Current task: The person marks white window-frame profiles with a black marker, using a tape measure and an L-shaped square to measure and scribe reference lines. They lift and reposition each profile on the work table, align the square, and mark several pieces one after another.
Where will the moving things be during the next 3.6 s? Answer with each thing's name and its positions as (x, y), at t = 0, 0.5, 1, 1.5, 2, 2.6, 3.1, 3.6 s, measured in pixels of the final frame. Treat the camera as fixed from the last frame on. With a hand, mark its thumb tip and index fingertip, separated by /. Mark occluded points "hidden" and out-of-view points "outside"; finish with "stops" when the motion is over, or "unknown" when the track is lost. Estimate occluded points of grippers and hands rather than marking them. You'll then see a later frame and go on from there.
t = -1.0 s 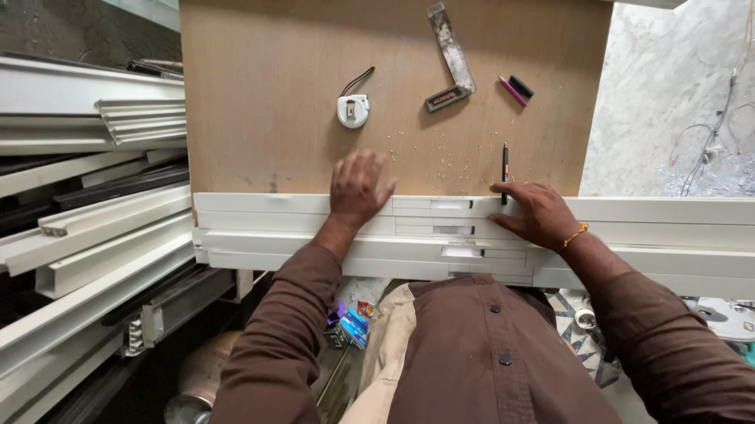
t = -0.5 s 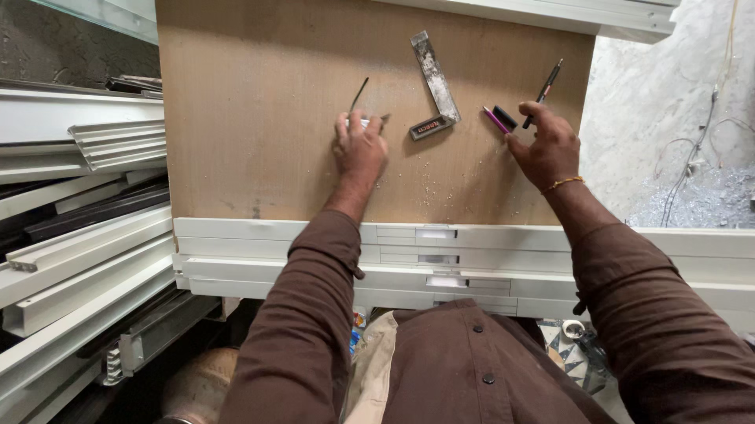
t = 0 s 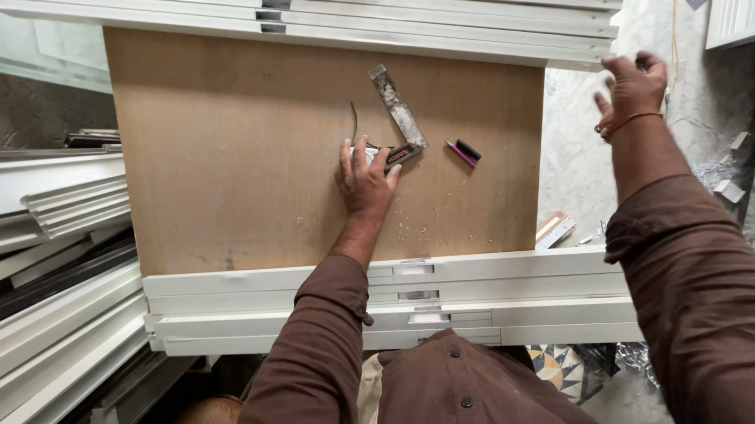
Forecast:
white tape measure: (365, 158) (369, 142) (370, 149) (371, 156) stops
black marker pen: (538, 156) (576, 177) (616, 199) hidden hidden hidden (688, 212) (744, 215)
white slotted window-frame profile: (324, 41) (329, 44) (330, 129) (364, 204) (393, 222) (389, 218) (377, 213) (401, 205)
white slotted window-frame profile: (324, 32) (328, 33) (332, 115) (362, 193) (389, 194) (386, 187) (382, 187) (404, 183)
left hand: (402, 162)/(389, 142) (422, 161)/(400, 119) (305, 147)/(359, 120) (306, 182)/(320, 174) (358, 207)/(362, 202) (344, 222)/(317, 172) (350, 230)/(334, 158) (372, 228)/(360, 176)
right hand: (604, 36)/(643, 20) (626, 23)/(615, 32) (616, 223)/(626, 209) (645, 227)/(643, 218) (651, 204)/(653, 201) (617, 227)/(673, 201) (631, 217)/(674, 186) (710, 208)/(746, 185)

